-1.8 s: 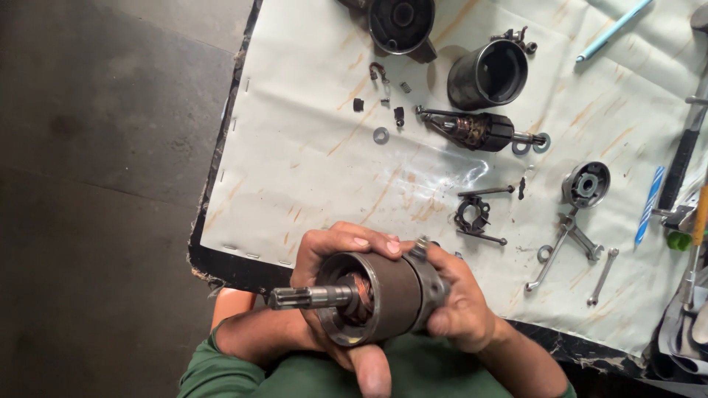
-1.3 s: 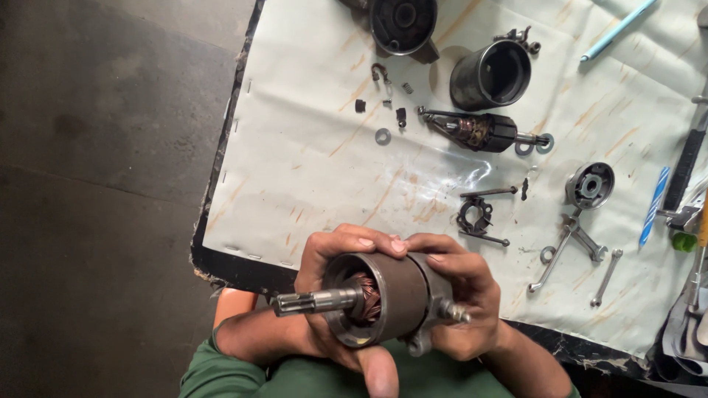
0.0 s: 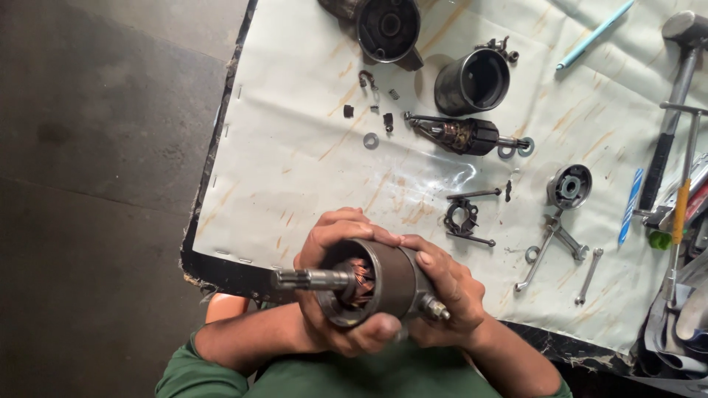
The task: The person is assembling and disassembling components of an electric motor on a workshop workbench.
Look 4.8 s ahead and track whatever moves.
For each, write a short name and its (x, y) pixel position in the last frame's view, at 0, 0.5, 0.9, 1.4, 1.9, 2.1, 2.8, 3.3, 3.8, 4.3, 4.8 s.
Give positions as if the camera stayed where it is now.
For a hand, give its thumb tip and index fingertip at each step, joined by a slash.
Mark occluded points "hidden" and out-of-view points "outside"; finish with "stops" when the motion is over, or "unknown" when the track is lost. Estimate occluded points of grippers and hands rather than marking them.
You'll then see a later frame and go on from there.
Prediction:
cylindrical motor body with splined shaft: (374, 283) (368, 271) (368, 264) (363, 267) (355, 260) (361, 252) (361, 268) (333, 225) (338, 238) (345, 238) (350, 241)
round silver motor end cap: hidden hidden (418, 300) (418, 300) (418, 300) (420, 292) (492, 268) (494, 292) (489, 289) (493, 292) (496, 296)
left hand: (397, 329)/(363, 231) (415, 314)/(384, 230) (397, 274)/(371, 225) (391, 284)/(366, 236) (386, 273)/(358, 223) (387, 272)/(358, 217) (385, 291)/(363, 227) (370, 255)/(322, 191) (368, 253)/(342, 201) (375, 254)/(347, 204) (379, 262)/(342, 205)
right hand: (396, 296)/(422, 251) (387, 292)/(410, 242) outside/(579, 381) outside/(540, 379) (428, 333)/(454, 267) (414, 316)/(432, 261) (530, 305)/(473, 223) (478, 325)/(513, 267) (470, 318)/(507, 269) (453, 293)/(448, 269) (465, 286)/(462, 274)

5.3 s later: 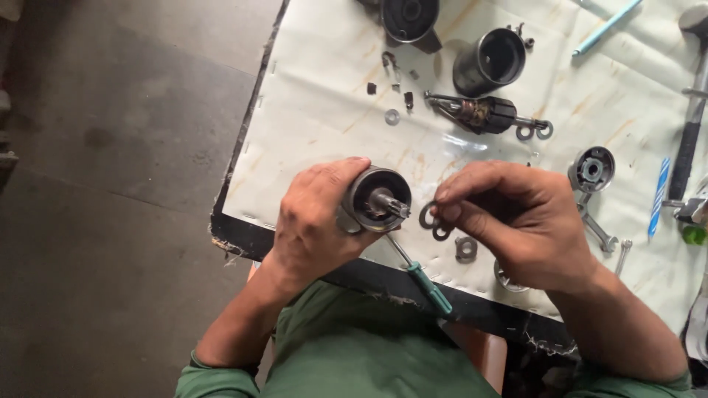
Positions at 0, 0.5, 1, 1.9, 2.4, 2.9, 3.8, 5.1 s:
cylindrical motor body with splined shaft: (376, 200) (374, 198) (369, 188) (356, 175) (369, 184) (364, 186) (369, 185) (370, 189)
thin metal washer: (429, 214) (410, 209) (460, 202) (436, 199) (423, 199) (394, 195) hidden hidden
black washer: (440, 232) (440, 232) (440, 232) hidden hidden hidden (464, 233) (459, 216)
left hand: (394, 220)/(364, 161) (385, 213)/(361, 159) (381, 208)/(368, 157) (353, 189)/(362, 149) (381, 206)/(367, 151) stops
right hand: (453, 212)/(444, 201) (429, 200)/(412, 188) (469, 196)/(463, 192) (438, 219)/(430, 186) (417, 216)/(416, 179) (396, 218)/(389, 167) (454, 235)/(454, 206) (425, 211)/(438, 178)

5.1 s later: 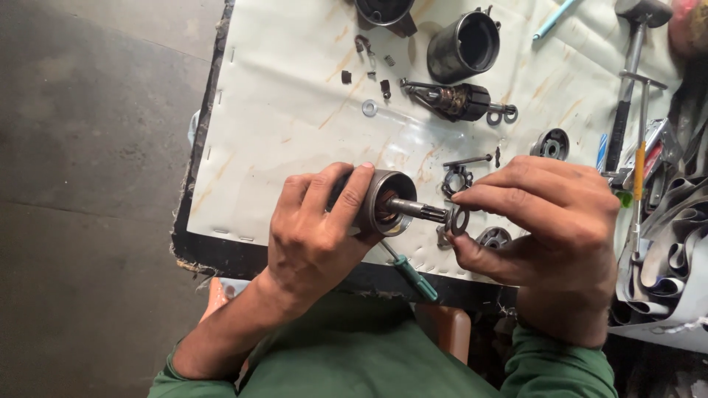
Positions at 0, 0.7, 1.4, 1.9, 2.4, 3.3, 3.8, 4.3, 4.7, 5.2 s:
cylindrical motor body with splined shaft: (374, 201) (366, 201) (367, 194) (368, 193) (377, 201) (373, 194) (367, 186) (351, 187) (339, 185) (341, 181)
black washer: (458, 219) (429, 298) (435, 213) hidden hidden hidden hidden hidden hidden hidden
tabbed metal washer: (444, 238) (444, 238) (444, 238) (444, 238) (444, 238) (444, 238) (437, 227) (499, 249) (486, 242) (485, 236)
left hand: (384, 215)/(366, 164) (395, 292)/(413, 291) (397, 248)/(370, 223) (405, 258)/(384, 243) (415, 255)/(382, 180) (382, 220)/(363, 155) (373, 212)/(353, 150) (360, 212)/(329, 156) (353, 208)/(320, 155) (354, 210)/(322, 151)
right hand: (444, 226)/(457, 192) (421, 312)/(428, 270) (428, 232)/(437, 191) (455, 272)/(474, 225) (425, 232)/(451, 196) (454, 253)/(466, 219) (434, 247)/(445, 220) (493, 256)/(526, 238) (474, 250)/(507, 230) (497, 254)/(512, 234)

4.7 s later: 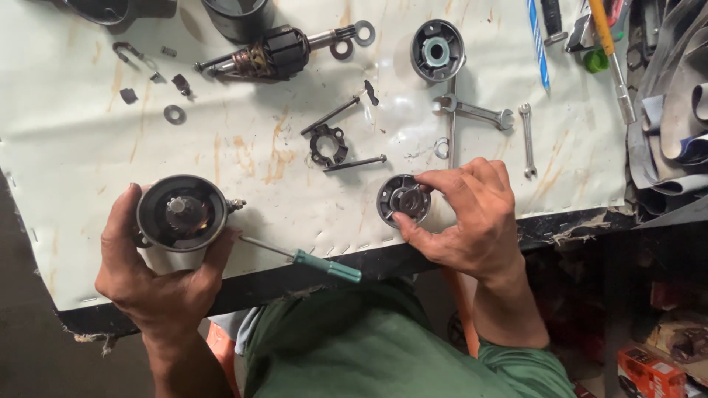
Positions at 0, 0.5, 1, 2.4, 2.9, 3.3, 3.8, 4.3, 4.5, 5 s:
cylindrical motor body with splined shaft: (183, 213) (182, 209) (179, 208) (228, 253) (260, 257) (280, 252) (226, 229) (160, 214) (164, 210) (176, 211)
round silver motor end cap: (402, 202) (402, 202) (402, 198) (403, 231) (368, 246) (322, 240) (262, 215) (177, 210) (183, 208) (175, 238)
tabbed metal washer: (410, 200) (404, 195) (403, 198) (401, 231) (362, 246) hidden hidden hidden hidden hidden
left hand: (230, 223)/(136, 195) (232, 225)/(135, 191) (228, 222)/(132, 189) (250, 258)/(214, 219) (254, 285)/(261, 222) (267, 277)/(279, 221) (264, 241)/(218, 181) (233, 234)/(153, 160) (224, 240)/(150, 158) (219, 253)/(170, 177)
right hand: (400, 214)/(423, 180) (429, 210)/(434, 182) (415, 215)/(407, 184) (405, 277)/(401, 187) (362, 289)/(366, 208) (325, 275)/(319, 206) (301, 252)/(249, 167) (197, 263)/(141, 165) (263, 257)/(236, 144) (483, 110)/(500, 82)

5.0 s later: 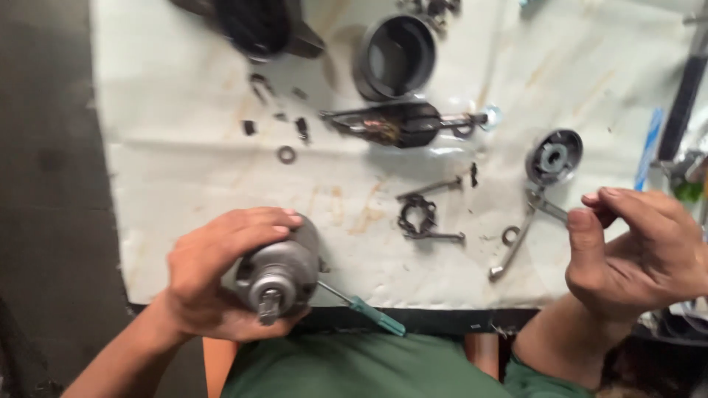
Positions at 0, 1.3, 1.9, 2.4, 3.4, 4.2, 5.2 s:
cylindrical motor body with splined shaft: (283, 260) (310, 266) (299, 255) (298, 235) (273, 246) (333, 259) (358, 261)
round silver motor end cap: (274, 281) (294, 285) (286, 276) (283, 240) (242, 230) (283, 259) (311, 267)
left hand: (304, 296)/(284, 226) (329, 307)/(274, 239) (308, 315)/(275, 238) (307, 278)/(255, 199) (248, 288)/(236, 195) (313, 321)/(286, 226) (343, 319)/(319, 226)
right hand: (587, 213)/(617, 194) (365, 287)/(359, 231) (316, 277)/(324, 202) (315, 265)/(325, 201) (293, 284)/(275, 202) (422, 248)/(348, 236) (400, 310)/(391, 225)

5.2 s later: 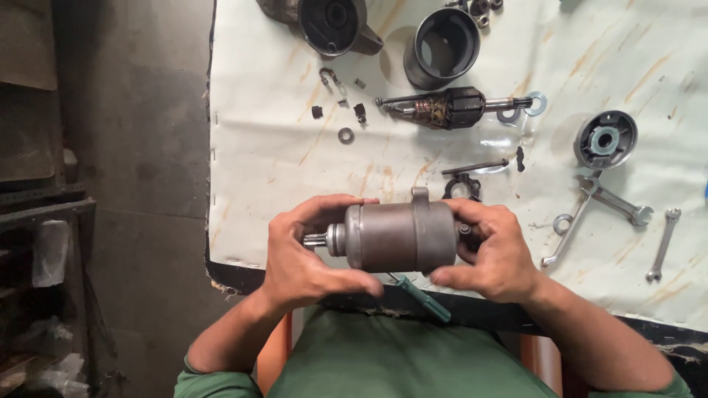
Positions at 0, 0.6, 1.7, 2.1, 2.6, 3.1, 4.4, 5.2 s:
cylindrical motor body with splined shaft: (393, 237) (403, 261) (385, 236) (396, 241) (399, 244) (402, 247) (405, 268) (407, 271)
round silver motor end cap: (351, 238) (362, 266) (345, 233) (357, 246) (361, 251) (367, 256) (368, 276) (368, 275)
left hand: (376, 284)/(360, 204) (372, 330)/(361, 221) (361, 262)/(348, 222) (377, 295)/(355, 221) (383, 309)/(353, 218) (391, 314)/(355, 213) (373, 331)/(355, 229) (373, 328)/(357, 225)
right hand: (431, 284)/(426, 209) (444, 305)/(424, 235) (430, 285)/(426, 199) (458, 260)/(424, 220) (465, 243)/(424, 224) (470, 243)/(427, 228) (456, 295)/(441, 221) (444, 284)/(442, 228)

